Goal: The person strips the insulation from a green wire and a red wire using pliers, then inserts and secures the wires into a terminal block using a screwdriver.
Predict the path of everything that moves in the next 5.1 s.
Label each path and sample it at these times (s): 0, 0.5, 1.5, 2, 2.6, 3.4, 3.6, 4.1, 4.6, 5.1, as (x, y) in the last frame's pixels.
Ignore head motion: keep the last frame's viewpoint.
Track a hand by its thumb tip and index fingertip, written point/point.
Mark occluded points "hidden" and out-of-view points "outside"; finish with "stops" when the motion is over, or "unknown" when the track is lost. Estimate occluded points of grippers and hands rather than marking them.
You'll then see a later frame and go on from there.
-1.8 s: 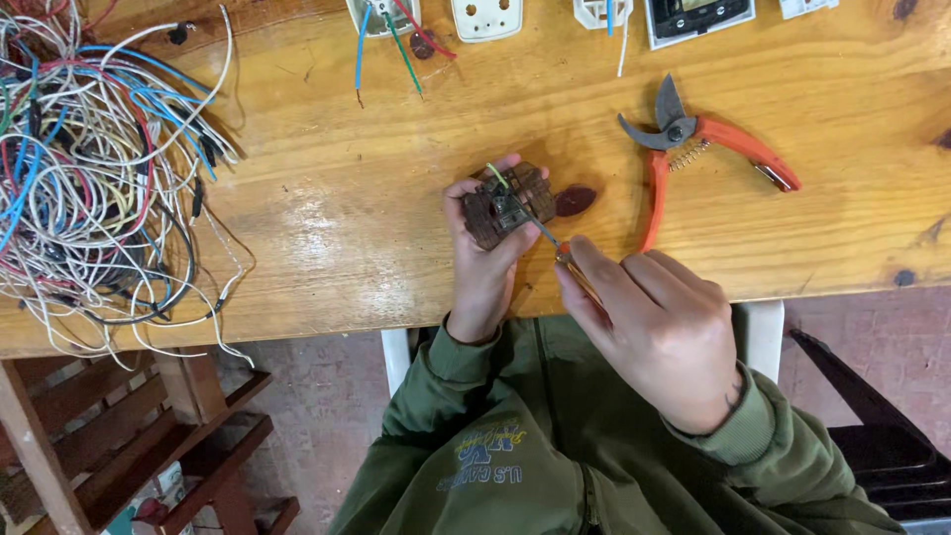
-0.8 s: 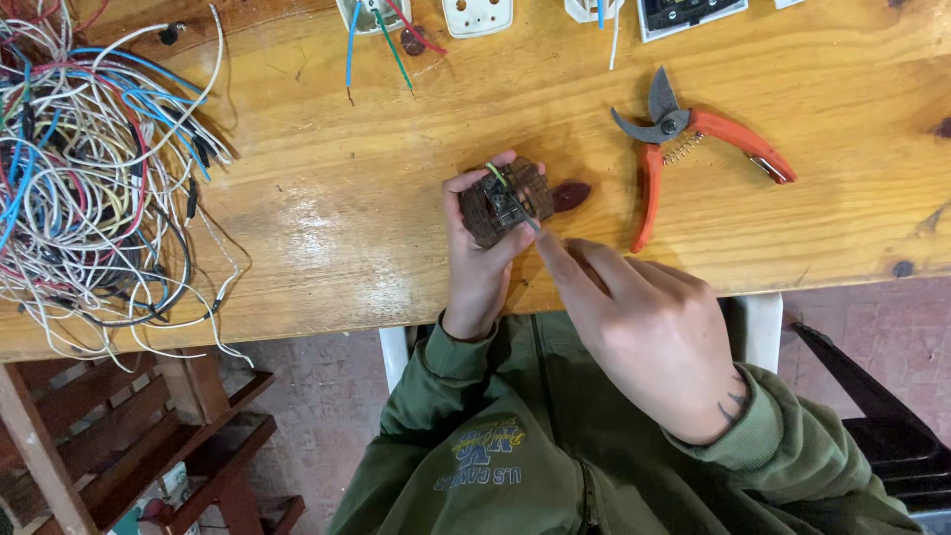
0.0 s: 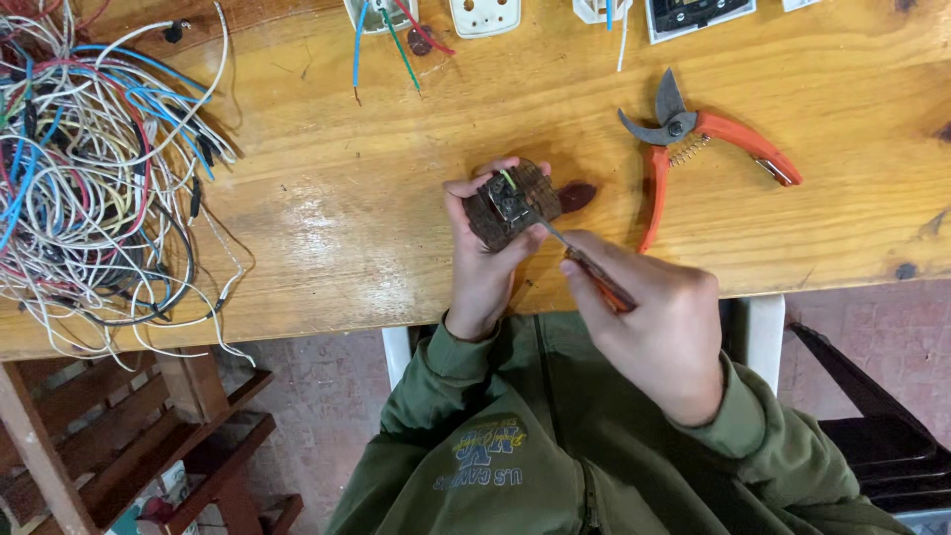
brown translucent terminal block with green wire: (511, 205) (509, 208) (512, 228) (507, 232) (514, 235) (514, 235) (510, 230) (509, 227) (503, 228) (507, 235)
orange-handled screwdriver: (576, 257) (599, 241) (580, 263) (533, 242) (593, 261) (572, 259) (595, 254) (583, 247) (584, 232) (569, 271)
left hand: (541, 228)/(486, 195) (513, 235)/(483, 199) (493, 200)/(497, 206) (471, 197)/(490, 215) (476, 199)/(494, 218) (487, 195)/(500, 218) (480, 196)/(496, 216) (477, 193)/(490, 216) (468, 194)/(484, 213) (477, 198)/(489, 216)
right hand: (572, 264)/(565, 237) (602, 249)/(603, 234) (588, 257)/(574, 263) (587, 257)/(557, 250) (611, 245)/(596, 221) (578, 257)/(548, 244) (616, 249)/(605, 219) (591, 259)/(590, 240) (617, 267)/(621, 249) (594, 290)/(634, 303)

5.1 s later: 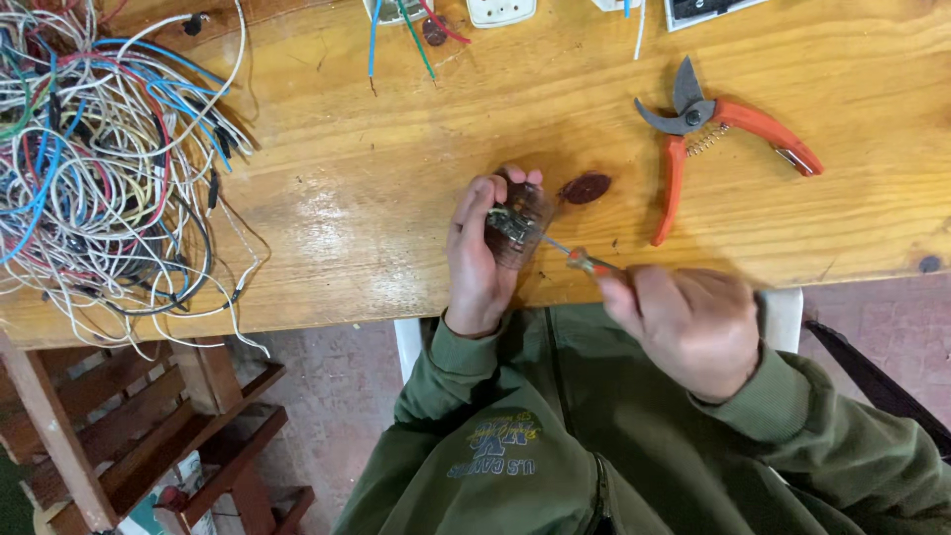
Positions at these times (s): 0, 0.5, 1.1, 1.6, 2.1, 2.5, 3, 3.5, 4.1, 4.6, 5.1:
brown translucent terminal block with green wire: (516, 223) (516, 224) (514, 224) (516, 223) (518, 220) (525, 220) (531, 228) (530, 223) (515, 220) (534, 251) (532, 251)
orange-handled screwdriver: (578, 259) (581, 258) (585, 255) (581, 262) (582, 248) (604, 249) (603, 251) (568, 237) (617, 243) (587, 248) (592, 243)
left hand: (486, 186)/(498, 205) (482, 188)/(493, 205) (484, 189)/(496, 206) (485, 187)/(496, 209) (490, 186)/(501, 205) (492, 190)/(506, 204) (501, 187)/(513, 210) (498, 187)/(512, 208) (485, 186)/(499, 203) (510, 201)/(539, 220) (509, 203)/(536, 218)
right hand: (604, 278)/(644, 292) (606, 286)/(641, 279) (604, 275)/(669, 288) (605, 273)/(615, 281) (602, 265)/(586, 240) (598, 272)/(611, 231) (610, 249)/(576, 247) (604, 263)/(578, 250) (620, 267)/(618, 240) (550, 235)/(541, 233) (566, 240)/(564, 212)

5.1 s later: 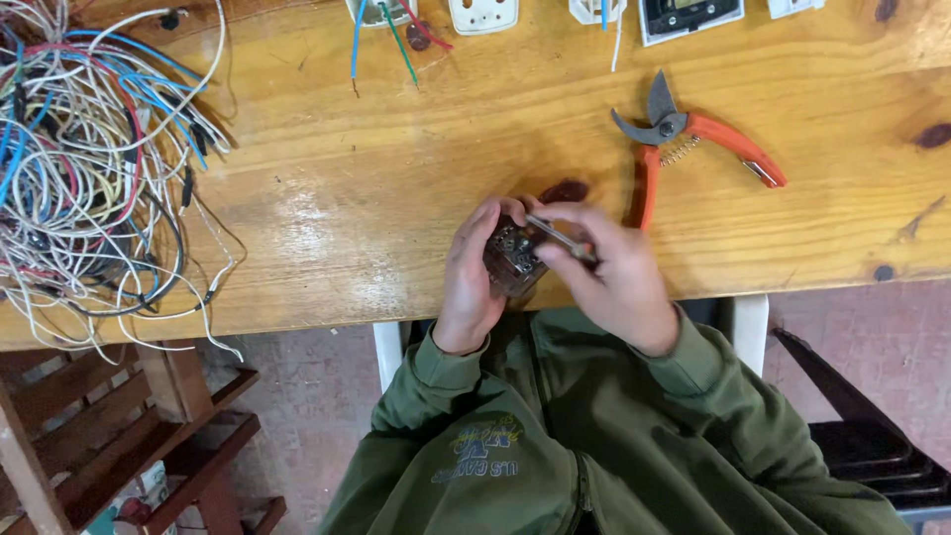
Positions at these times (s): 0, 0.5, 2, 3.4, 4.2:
brown translucent terminal block with green wire: (514, 254) (547, 190) (556, 179) stops
orange-handled screwdriver: (572, 247) (912, 134) (898, 123) stops
left hand: (492, 207)/(518, 222) (517, 151)/(531, 138) (502, 190)/(499, 165) outside (659, 19)/outside
right hand: (547, 243)/(545, 216) (900, 155)/(922, 143) unknown

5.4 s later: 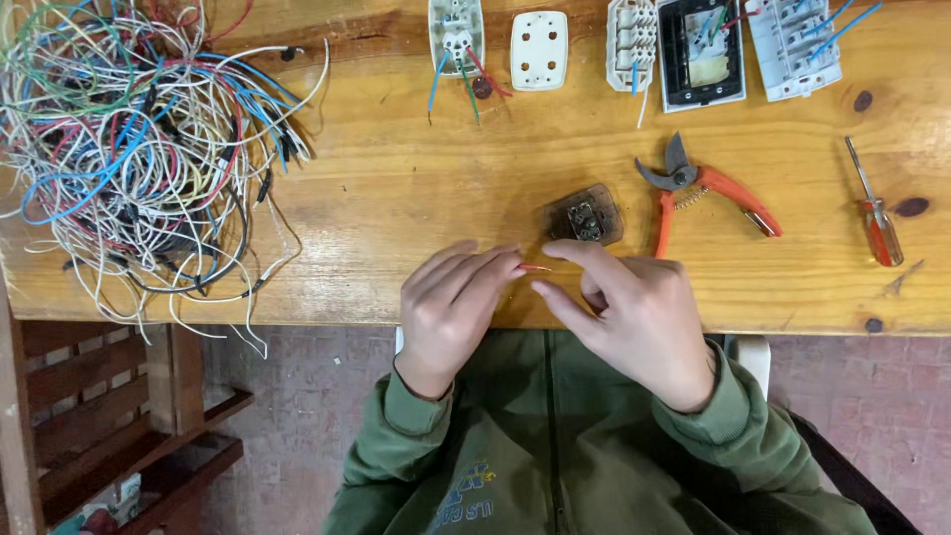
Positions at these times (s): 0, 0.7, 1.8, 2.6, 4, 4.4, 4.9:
short red wire: (529, 269) (561, 283) (586, 337) (581, 294) (562, 265) (581, 297) (594, 326)
left hand: (520, 266)/(522, 260) (558, 285)/(563, 280) (599, 333)/(605, 317) (575, 295)/(578, 288) (559, 268)/(566, 269) (581, 293)/(591, 287) (582, 292)/(592, 284)
right hand: (552, 278)/(547, 253) (581, 282)/(572, 275) (613, 309)/(603, 272) (598, 289)/(588, 290) (605, 281)/(607, 262) (601, 299)/(582, 309) (607, 342)/(599, 337)

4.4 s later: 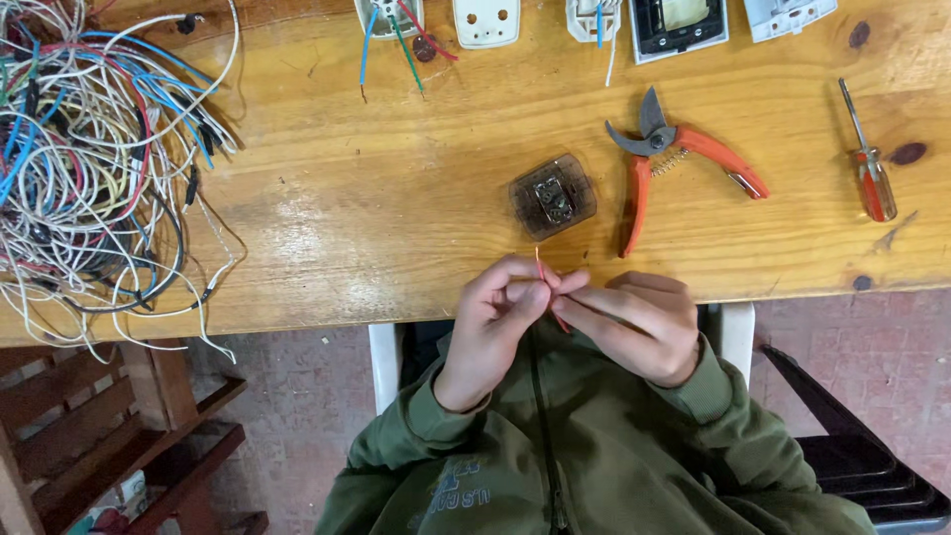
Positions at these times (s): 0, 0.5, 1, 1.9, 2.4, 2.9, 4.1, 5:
brown translucent terminal block with green wire: (553, 198) (553, 198) (552, 204) (541, 194) (530, 207) (530, 203) (530, 201) (513, 228)
short red wire: (550, 294) (567, 323) (632, 216) (604, 190) (597, 182) (626, 179) (603, 181) (603, 202)
left hand: (550, 287)/(561, 279) (551, 287)/(563, 274) (535, 243)/(522, 184) (541, 229)/(516, 197) (546, 233)/(524, 152) (553, 233)/(533, 171) (557, 230)/(535, 167) (539, 238)/(505, 176)
right hand: (571, 299)/(551, 309) (582, 340)/(572, 337) (622, 226)/(615, 227) (611, 189)/(608, 180) (605, 178)/(602, 173) (612, 190)/(607, 180) (586, 188)/(585, 179) (587, 206)/(596, 198)

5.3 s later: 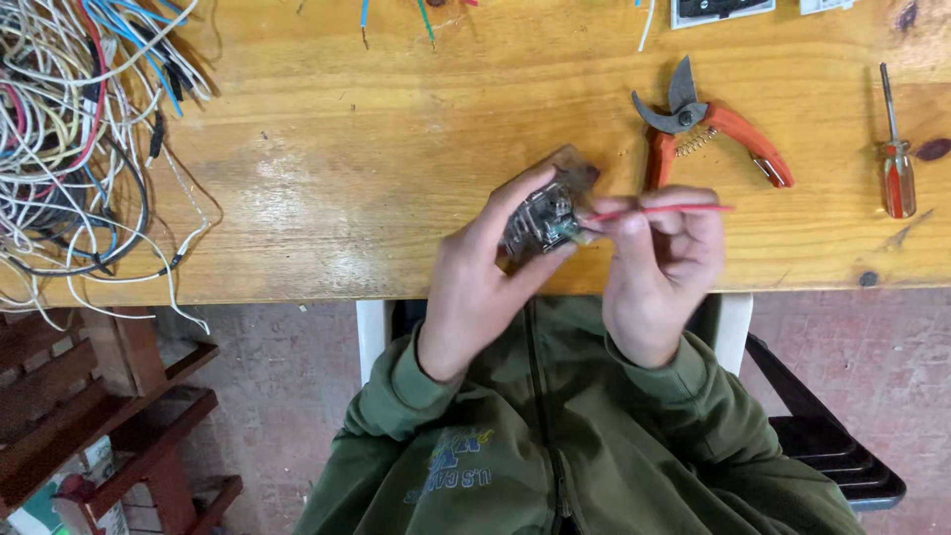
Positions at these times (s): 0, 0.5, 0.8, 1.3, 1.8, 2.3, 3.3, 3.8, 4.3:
brown translucent terminal block with green wire: (544, 213) (561, 285) (553, 288) (552, 246) (556, 232) (559, 227) (557, 225) stops
short red wire: (655, 210) (741, 362) (726, 371) (683, 313) (681, 280) (677, 269) (667, 273) (657, 279) (654, 276)
left hand: (571, 251)/(545, 174) (557, 333)/(552, 246) (550, 333)/(540, 257) (563, 281)/(537, 217) (578, 272)/(547, 200) (584, 267)/(554, 191) (581, 265)/(552, 190) stops
right hand: (632, 212)/(646, 203) (694, 363)/(714, 353) (670, 370)/(691, 362) (642, 318)/(634, 301) (641, 276)/(652, 274) (637, 263)/(648, 260) (622, 259)/(638, 260) (612, 256)/(623, 260) (612, 246)/(615, 244)

